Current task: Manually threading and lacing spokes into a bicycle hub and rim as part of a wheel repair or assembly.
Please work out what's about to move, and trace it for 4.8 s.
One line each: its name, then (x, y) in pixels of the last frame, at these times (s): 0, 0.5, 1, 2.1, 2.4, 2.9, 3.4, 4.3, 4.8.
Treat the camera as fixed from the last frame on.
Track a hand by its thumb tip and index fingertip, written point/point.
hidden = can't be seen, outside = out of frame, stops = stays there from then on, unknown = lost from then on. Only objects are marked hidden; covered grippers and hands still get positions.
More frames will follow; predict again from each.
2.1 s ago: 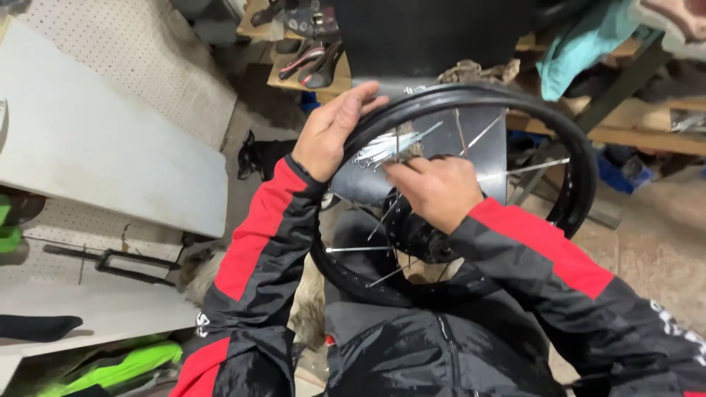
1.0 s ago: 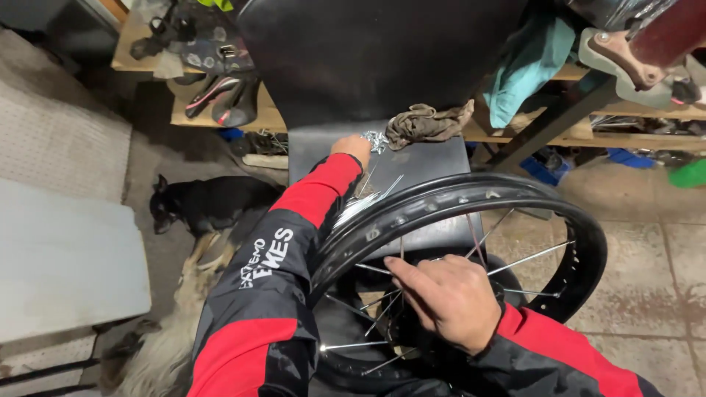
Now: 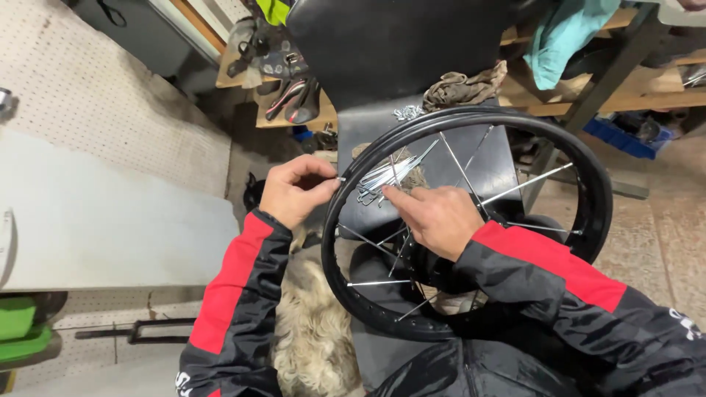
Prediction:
black spoked wheel with hub: (467, 223) (479, 221) (482, 222) (487, 224) (474, 234) (477, 234) (477, 233) (502, 237) (502, 239)
small silver spoke nipple: (341, 180) (350, 178) (349, 176) (355, 192) (354, 197) (358, 198) stops
left hand: (335, 185)/(332, 176) (346, 187)/(347, 173) (345, 189)/(346, 173) (346, 202)/(344, 185) (353, 202)/(350, 187) (352, 206)/(351, 192) (351, 209)/(354, 191) (353, 206)/(351, 182) (355, 209)/(354, 188)
right hand: (399, 208)/(385, 189) (408, 210)/(392, 190) (409, 214)/(392, 194) (416, 223)/(394, 202) (412, 217)/(399, 199) (413, 220)/(400, 199) (415, 221)/(400, 203) stops

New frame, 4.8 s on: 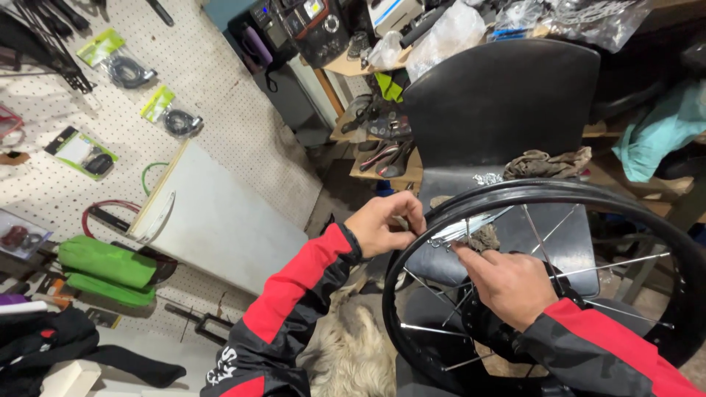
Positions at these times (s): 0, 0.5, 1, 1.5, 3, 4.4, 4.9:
black spoked wheel with hub: (546, 298) (544, 295) (545, 298) (545, 297) (543, 297) (629, 315) (605, 298)
left hand: (414, 240)/(417, 222) (412, 236)/(416, 217) (412, 240)/(418, 223) (414, 237)/(416, 223) (412, 241)/(418, 227) (428, 243)/(430, 238) (422, 235)/(417, 234)
right hand: (466, 268)/(455, 247) (467, 268)/(454, 247) (466, 269)/(454, 247) (466, 268)/(454, 247) (466, 269)/(454, 248) outside outside

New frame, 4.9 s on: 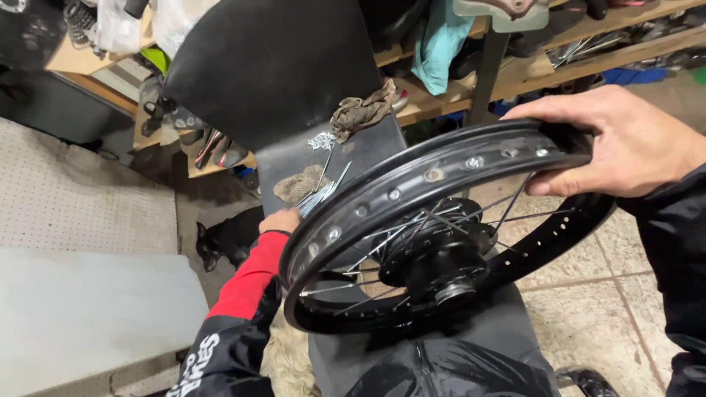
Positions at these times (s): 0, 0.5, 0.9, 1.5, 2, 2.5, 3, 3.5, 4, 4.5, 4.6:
black spoked wheel with hub: (447, 226) (458, 222) (451, 229) (446, 239) (441, 254) (442, 254) (432, 269) (429, 244) (429, 245) (417, 239) (419, 240)
silver metal spoke: hidden hidden hidden (272, 170) (357, 198) (373, 235) (407, 271) (422, 260) (444, 290) (392, 251) (391, 251)
left hand: (300, 217)/(296, 217) (287, 206)/(288, 192) (307, 225)/(300, 217) (242, 173)/(248, 175) (343, 170)/(350, 187) (355, 179)/(349, 202) (357, 219)/(347, 225) (338, 209)/(347, 205) (299, 181)/(335, 167) (334, 208)/(317, 148) (342, 211)/(323, 151)
right hand: (536, 193)/(506, 125) (552, 187)/(514, 123) (545, 199)/(508, 130) (531, 210)/(492, 140) (526, 227)/(479, 152) (518, 218)/(470, 147) (505, 213)/(454, 151) (498, 179)/(450, 121) (493, 161)/(495, 91) (444, 297)/(401, 278) (437, 299)/(396, 281)

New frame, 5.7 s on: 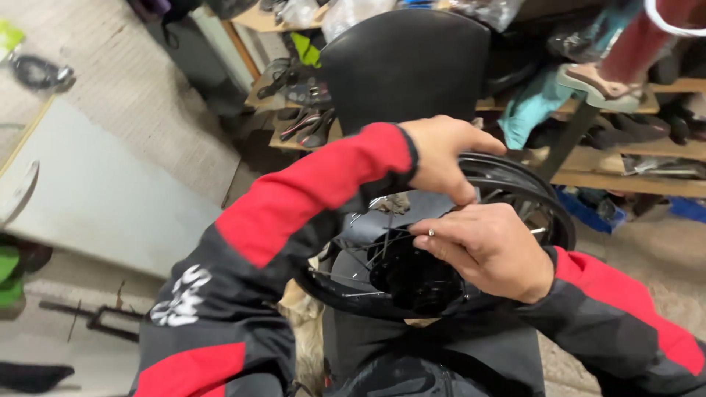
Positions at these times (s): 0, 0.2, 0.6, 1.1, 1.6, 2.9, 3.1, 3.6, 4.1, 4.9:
black spoked wheel with hub: (432, 237) (436, 239) (437, 221) (442, 225) (433, 221) (417, 197) (428, 203) (446, 215) stops
silver metal spoke: (426, 234) (393, 217) (392, 190) (386, 208) (377, 234) (362, 178) (362, 177) (368, 178) stops
small silver spoke nipple: hidden hidden hidden hidden hidden (357, 117) (335, 146) (350, 162) stops
left hand: (470, 202)/(499, 145) (511, 144)/(512, 135) (469, 87)/(490, 96) (394, 115)/(401, 108) (380, 168)/(385, 160) (352, 122)/(355, 117) (329, 144)/(335, 136) (330, 165)/(349, 157) stops
right hand: (423, 253)/(415, 236) (404, 226)/(401, 209) (399, 204)/(391, 184) (398, 229)/(389, 204) (397, 249)/(387, 224) (371, 192)/(367, 180) (372, 194)/(366, 178) (379, 196)/(373, 177) stops

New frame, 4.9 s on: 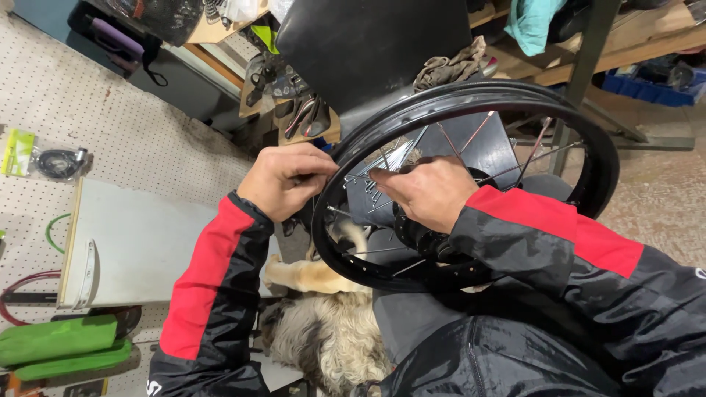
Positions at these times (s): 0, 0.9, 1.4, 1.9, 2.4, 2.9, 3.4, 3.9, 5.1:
silver metal spoke: (366, 176) (364, 178) (376, 184) (378, 179) (383, 181) (381, 182) (380, 181) (382, 183) hidden
small silver spoke nipple: (334, 171) (332, 175) (346, 177) (350, 172) (354, 174) (353, 174) (355, 171) (355, 176) hidden
left hand: (320, 182)/(335, 168) (323, 181)/(313, 167) (339, 186)/(341, 169) (337, 182)/(348, 167) (342, 186)/(353, 172) (340, 185)/(354, 171) (342, 185)/(359, 155) (343, 184)/(348, 159) (355, 211)/(357, 166)
right hand: (388, 190)/(371, 171) (386, 192)/(369, 174) (394, 200)/(381, 180) (396, 192)/(384, 173) (400, 195)/(386, 175) (399, 195)/(385, 176) (398, 197)/(384, 176) (397, 197)/(385, 179) (406, 212)/(398, 191)

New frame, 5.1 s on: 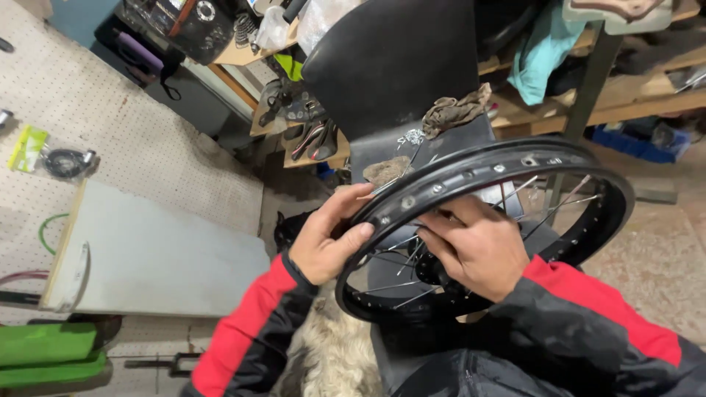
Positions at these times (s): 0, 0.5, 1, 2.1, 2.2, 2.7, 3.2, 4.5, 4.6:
black spoked wheel with hub: (483, 232) (433, 250) (407, 246) (467, 228) (470, 229) (469, 228) stops
left hand: (372, 235)/(376, 193) (350, 254)/(360, 202) (341, 250)/(347, 204) (356, 225)/(367, 190) (356, 226)/(367, 191) (353, 226)/(363, 191) (353, 225)/(360, 191) stops
right hand: (421, 241)/(415, 220) (409, 247)/(406, 235) (403, 233)/(412, 232) (394, 225)/(409, 223) (393, 226)/(397, 220) (392, 218)/(397, 213) (390, 220)/(389, 208) stops

